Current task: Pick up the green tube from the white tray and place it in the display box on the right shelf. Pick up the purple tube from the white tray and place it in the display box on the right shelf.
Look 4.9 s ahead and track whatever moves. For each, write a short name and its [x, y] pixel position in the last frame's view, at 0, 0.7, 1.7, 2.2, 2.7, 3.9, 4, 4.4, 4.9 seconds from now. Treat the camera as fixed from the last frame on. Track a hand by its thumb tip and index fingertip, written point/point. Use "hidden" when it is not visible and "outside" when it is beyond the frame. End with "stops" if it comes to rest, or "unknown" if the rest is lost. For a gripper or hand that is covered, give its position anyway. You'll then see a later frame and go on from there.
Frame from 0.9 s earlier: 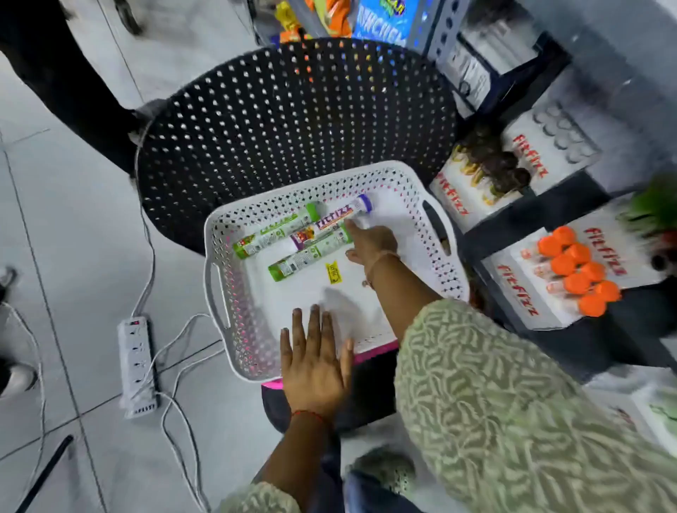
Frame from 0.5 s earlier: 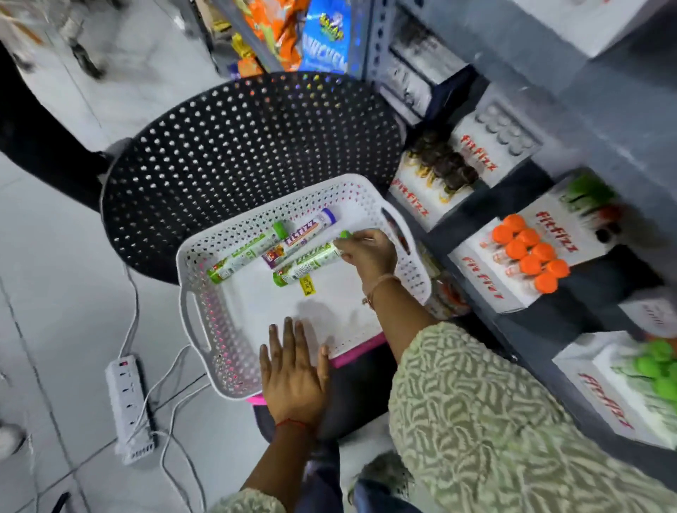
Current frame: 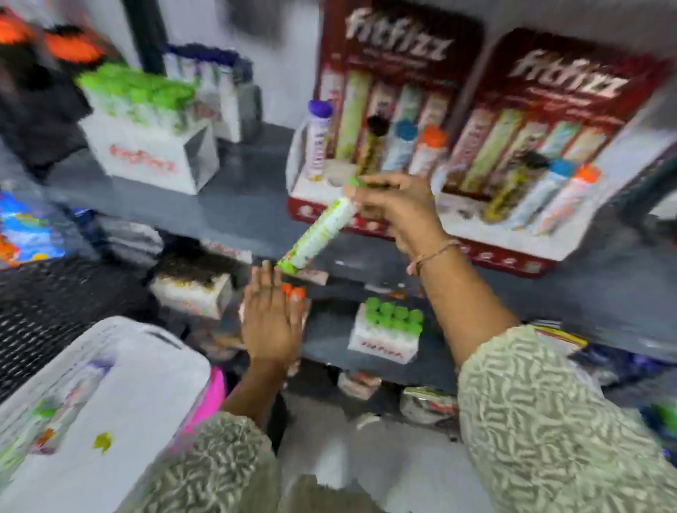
green Fitfizz tube: [320, 230] [469, 177] [466, 189] stops
purple Fitfizz tube: [72, 405] [72, 405] [72, 405] [72, 405] [58, 423] [475, 163] [467, 168] [460, 176] [439, 184]
left hand: [294, 292]/[277, 274] [400, 270]/[375, 245] [298, 298]/[277, 271] [66, 489]/[35, 504] [72, 500]/outside [411, 280]/[389, 250] [416, 279]/[392, 245] [414, 283]/[392, 244] [202, 362]/[174, 345]
right hand: [346, 196]/[350, 189] [496, 154]/[491, 132] [368, 208]/[356, 196] [83, 396]/[95, 383] [63, 386]/[77, 391] [479, 132]/[486, 121] [472, 146]/[478, 130] [453, 161]/[458, 141] [231, 277]/[233, 270]

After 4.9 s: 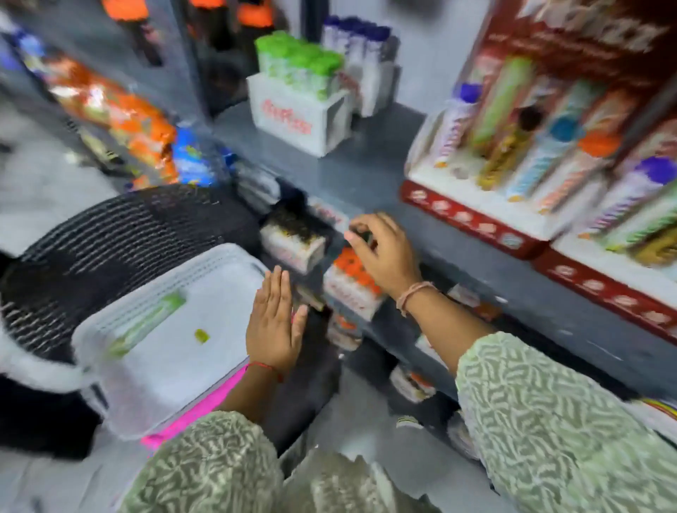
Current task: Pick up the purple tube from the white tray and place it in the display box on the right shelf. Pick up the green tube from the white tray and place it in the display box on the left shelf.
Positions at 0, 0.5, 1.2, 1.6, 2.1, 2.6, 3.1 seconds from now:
green Fitfizz tube: [147, 324] [152, 320] [247, 269] [486, 152] [509, 121] [506, 123] [500, 129]
left hand: [306, 298]/[286, 277] [178, 372]/[157, 370] [226, 305]/[204, 302] [418, 220]/[399, 193] [442, 237]/[420, 201] stops
right hand: [351, 235]/[353, 229] [183, 295]/[177, 290] [259, 258]/[258, 244] [525, 138]/[500, 110] [504, 90]/[532, 83] [548, 92]/[507, 90] [519, 119]/[504, 98]

